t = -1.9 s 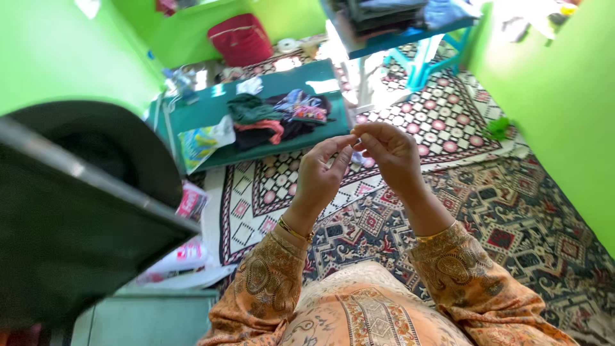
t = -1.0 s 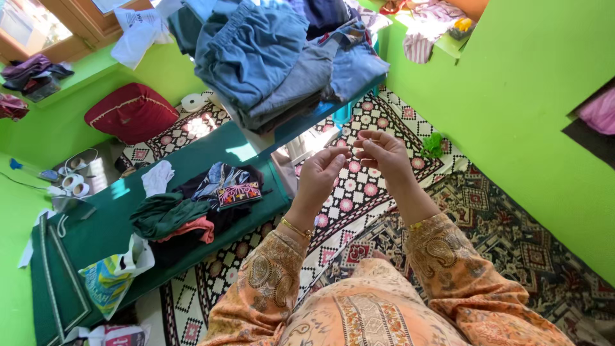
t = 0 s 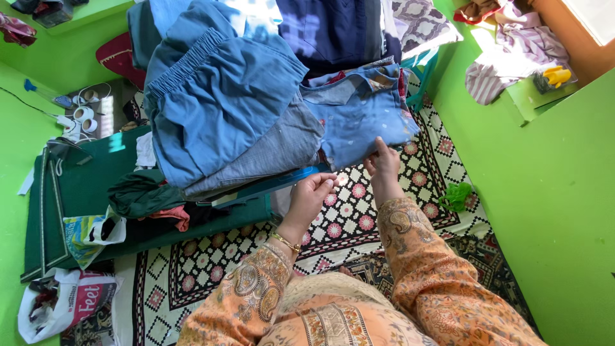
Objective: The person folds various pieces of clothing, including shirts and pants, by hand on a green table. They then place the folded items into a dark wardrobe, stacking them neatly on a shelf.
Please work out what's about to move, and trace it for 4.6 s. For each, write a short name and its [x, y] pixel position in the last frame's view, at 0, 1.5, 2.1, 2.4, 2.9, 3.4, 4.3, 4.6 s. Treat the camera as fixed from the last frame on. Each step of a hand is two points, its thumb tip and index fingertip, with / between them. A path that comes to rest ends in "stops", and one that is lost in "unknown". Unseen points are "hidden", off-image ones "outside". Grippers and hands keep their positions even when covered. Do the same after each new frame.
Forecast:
folded blue floral-print clothes: [363, 117] [411, 128] [419, 110] [384, 55] [361, 103] [396, 53] [361, 93] [364, 69]
left hand: [331, 181]/[337, 177] [310, 172]/[315, 161] [335, 152]/[338, 147] [333, 135]/[333, 126] [345, 107]/[341, 102] [331, 103]/[318, 80] [332, 120]/[333, 125] [345, 80]/[339, 77]
right hand: [378, 138]/[378, 144] [420, 121]/[419, 107] [430, 83]/[432, 75] [404, 45]/[401, 36] [383, 81]/[385, 74] [416, 6]/[409, 2] [377, 89]/[374, 93] [381, 51]/[377, 49]

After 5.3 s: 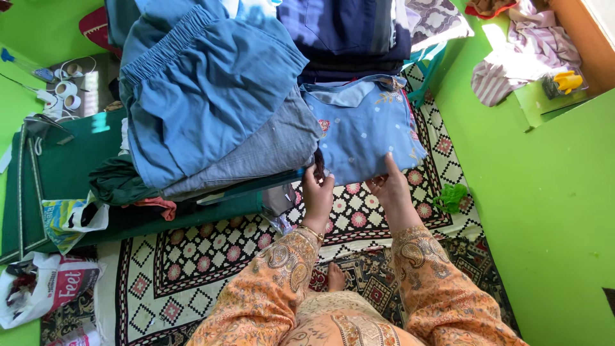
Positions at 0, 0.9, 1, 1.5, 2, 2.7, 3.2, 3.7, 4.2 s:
folded blue floral-print clothes: [365, 133] [378, 199] [374, 211] outside outside hidden hidden hidden hidden
left hand: [332, 175]/[319, 164] [331, 189]/[337, 187] [329, 205]/[333, 198] outside outside unknown
right hand: [389, 155]/[379, 159] [397, 207]/[397, 193] [398, 220]/[397, 200] outside outside unknown

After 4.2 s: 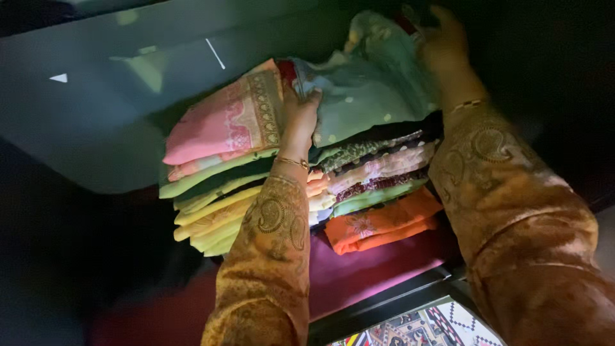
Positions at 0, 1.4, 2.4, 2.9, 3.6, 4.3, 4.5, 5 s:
folded blue floral-print clothes: [363, 91] [371, 44] stops
left hand: [317, 88]/[292, 76] [337, 124]/[331, 107] outside outside unknown
right hand: [420, 39]/[429, 6] [387, 121]/[387, 105] outside outside unknown

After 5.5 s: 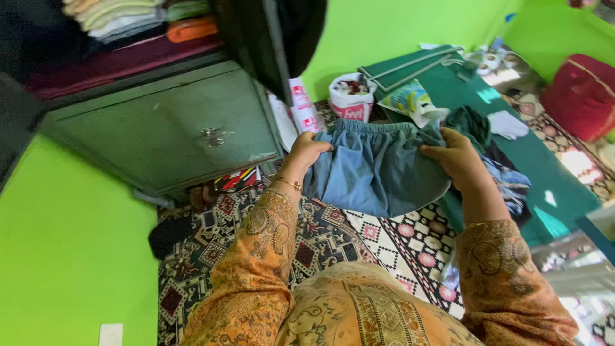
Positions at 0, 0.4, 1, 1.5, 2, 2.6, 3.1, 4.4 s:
blue elastic-waist pants: [377, 168] [248, 160] [91, 63] outside outside outside outside hidden
left hand: [330, 146]/[327, 141] [196, 148]/[194, 143] [15, 57]/[2, 42] outside outside outside outside [533, 291]/[545, 307]
right hand: [422, 148]/[422, 135] [270, 135]/[272, 120] [115, 21]/outside outside outside outside outside [554, 279]/[557, 261]

